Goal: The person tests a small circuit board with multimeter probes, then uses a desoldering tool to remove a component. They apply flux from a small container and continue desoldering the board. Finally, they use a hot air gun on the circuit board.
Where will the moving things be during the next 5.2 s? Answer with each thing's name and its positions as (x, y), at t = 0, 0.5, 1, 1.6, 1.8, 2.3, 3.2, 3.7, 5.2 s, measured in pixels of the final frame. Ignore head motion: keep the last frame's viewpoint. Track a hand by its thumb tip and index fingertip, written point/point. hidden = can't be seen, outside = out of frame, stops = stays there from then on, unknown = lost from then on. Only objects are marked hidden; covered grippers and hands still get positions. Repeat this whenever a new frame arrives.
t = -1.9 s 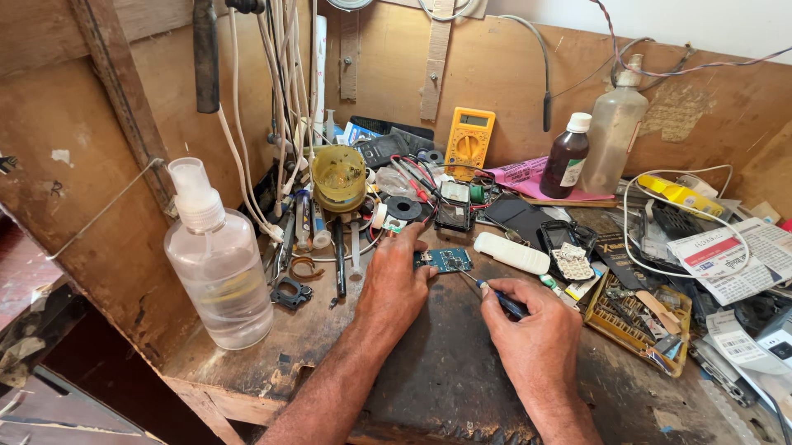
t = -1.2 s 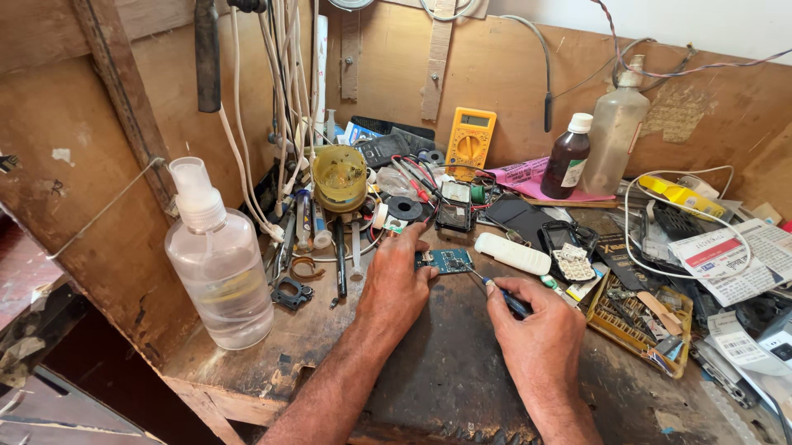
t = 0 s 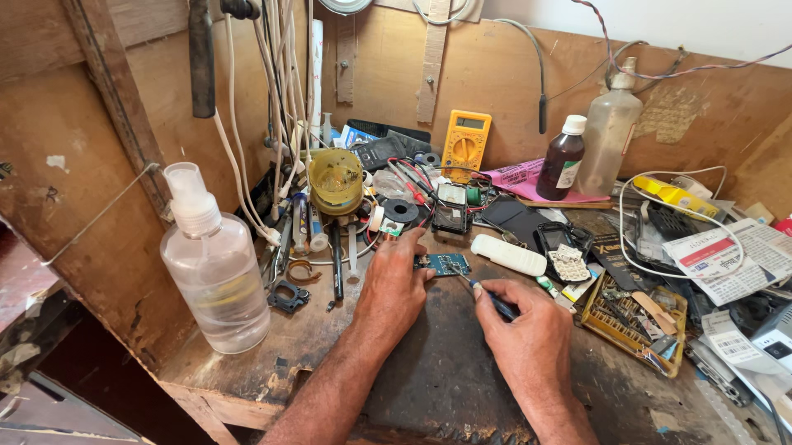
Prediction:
thin metal-tipped tool with dark blue handle: (490, 298) (493, 294) (487, 297) (514, 293) (513, 293) (562, 291) (588, 275) (603, 267) (603, 267)
left hand: (427, 271)/(421, 229) (427, 273)/(421, 230) (426, 272)/(420, 229) (429, 254)/(429, 223) (447, 260)/(445, 238) (515, 423)/(506, 379) (152, 356)/(101, 275) outside unknown
right hand: (481, 292)/(489, 282) (482, 288)/(489, 279) (479, 291)/(485, 281) (502, 286)/(511, 284) (504, 286)/(513, 283) (545, 274)/(552, 272) (484, 245)/(497, 220) (459, 269)/(470, 238) (463, 267)/(475, 247)

